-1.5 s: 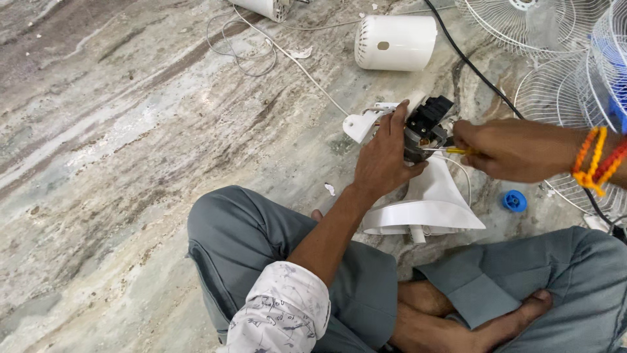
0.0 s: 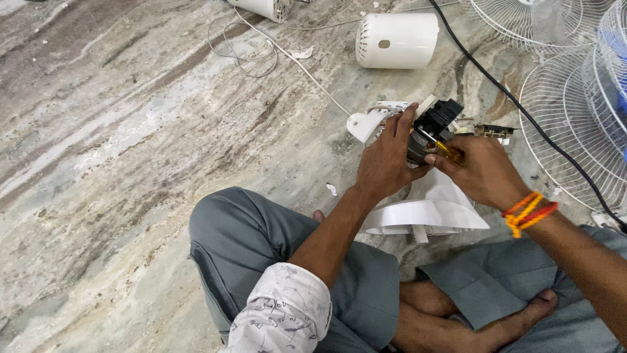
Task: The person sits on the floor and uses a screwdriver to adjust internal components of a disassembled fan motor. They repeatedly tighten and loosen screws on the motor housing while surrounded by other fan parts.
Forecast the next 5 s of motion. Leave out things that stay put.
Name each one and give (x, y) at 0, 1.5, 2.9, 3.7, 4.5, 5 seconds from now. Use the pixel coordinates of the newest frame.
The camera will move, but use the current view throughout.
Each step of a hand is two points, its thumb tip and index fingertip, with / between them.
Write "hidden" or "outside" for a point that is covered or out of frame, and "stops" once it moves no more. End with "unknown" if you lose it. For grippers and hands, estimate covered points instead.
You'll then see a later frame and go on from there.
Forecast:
yellow-handled screwdriver: (442, 146) (456, 155) (452, 153) (453, 151) (446, 149) (451, 151)
right hand: (433, 163)/(449, 167) (468, 156)/(484, 155) (453, 148)/(473, 152) (454, 148)/(487, 150) (451, 148)/(493, 155) (474, 152)/(472, 150)

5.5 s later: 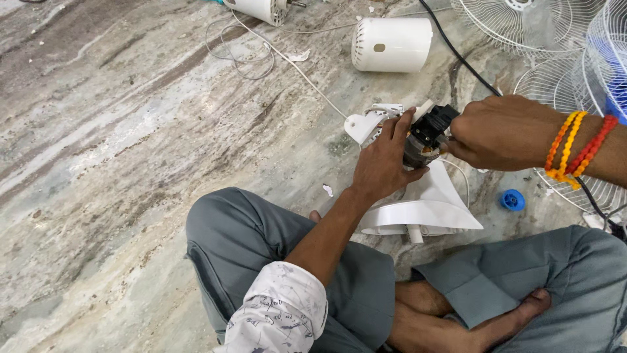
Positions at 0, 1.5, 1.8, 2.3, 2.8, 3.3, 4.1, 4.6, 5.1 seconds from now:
right hand: (451, 153)/(488, 153) (448, 158)/(467, 152) (451, 152)/(484, 151) (465, 153)/(464, 151) (458, 158)/(476, 154) (446, 172)/(475, 161) (451, 166)/(465, 154) (454, 162)/(462, 155) (448, 164)/(470, 164)

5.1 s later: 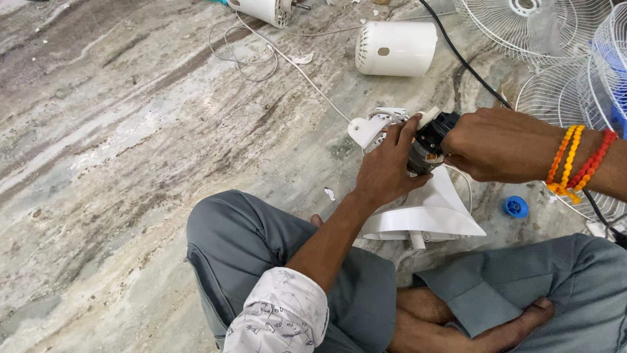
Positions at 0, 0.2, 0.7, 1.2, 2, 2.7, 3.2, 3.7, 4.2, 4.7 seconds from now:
right hand: (451, 167)/(472, 167) (449, 166)/(453, 156) (457, 161)/(479, 161) (469, 165)/(458, 156) (473, 157)/(469, 159) (454, 157)/(481, 161) (468, 157)/(465, 158) (455, 164)/(462, 154) (447, 164)/(493, 164) (461, 161)/(478, 159)

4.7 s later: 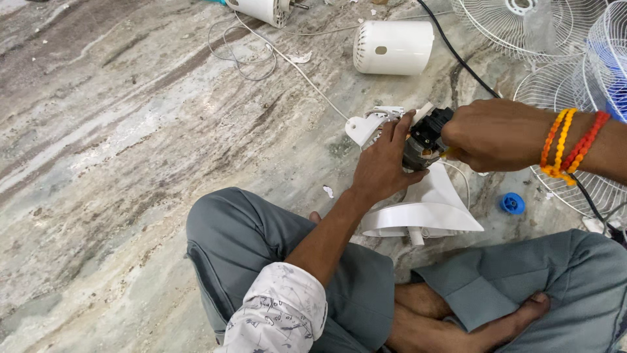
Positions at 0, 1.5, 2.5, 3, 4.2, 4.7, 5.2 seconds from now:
right hand: (459, 158)/(476, 155) (452, 175)/(471, 155) (456, 156)/(471, 154) (447, 173)/(467, 154) (454, 152)/(460, 150) (450, 151)/(462, 151) (452, 152)/(479, 155)

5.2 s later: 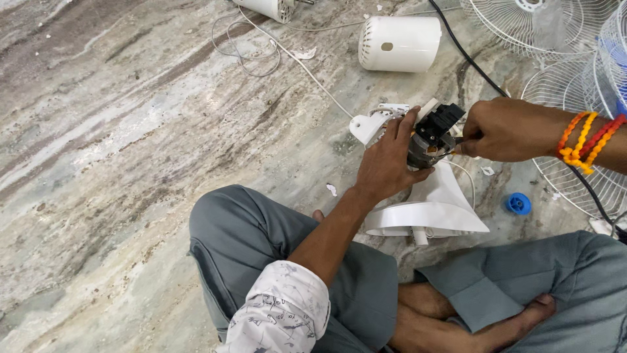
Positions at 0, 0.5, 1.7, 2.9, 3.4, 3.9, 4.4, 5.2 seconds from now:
right hand: (457, 153)/(485, 155) (463, 152)/(477, 155) (458, 154)/(492, 160) (456, 168)/(480, 157) (467, 158)/(479, 156) (458, 150)/(488, 152) (454, 166)/(489, 158) (461, 150)/(497, 154)

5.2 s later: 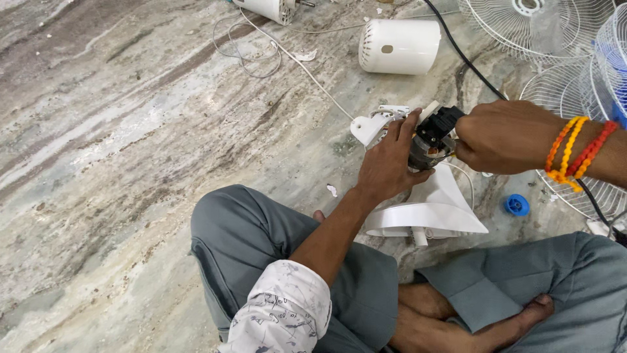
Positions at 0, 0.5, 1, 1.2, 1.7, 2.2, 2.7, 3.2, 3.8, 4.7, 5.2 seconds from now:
yellow-handled screwdriver: (454, 153) (452, 153) (454, 152) (453, 152) (451, 151) (445, 154) (446, 148) (434, 148) stops
right hand: (459, 149)/(494, 153) (464, 159)/(474, 151) (463, 147)/(490, 149) (460, 151)/(491, 152) (457, 148)/(494, 158) (457, 160)/(471, 164) (429, 158)/(455, 168) (431, 162)/(448, 164) stops

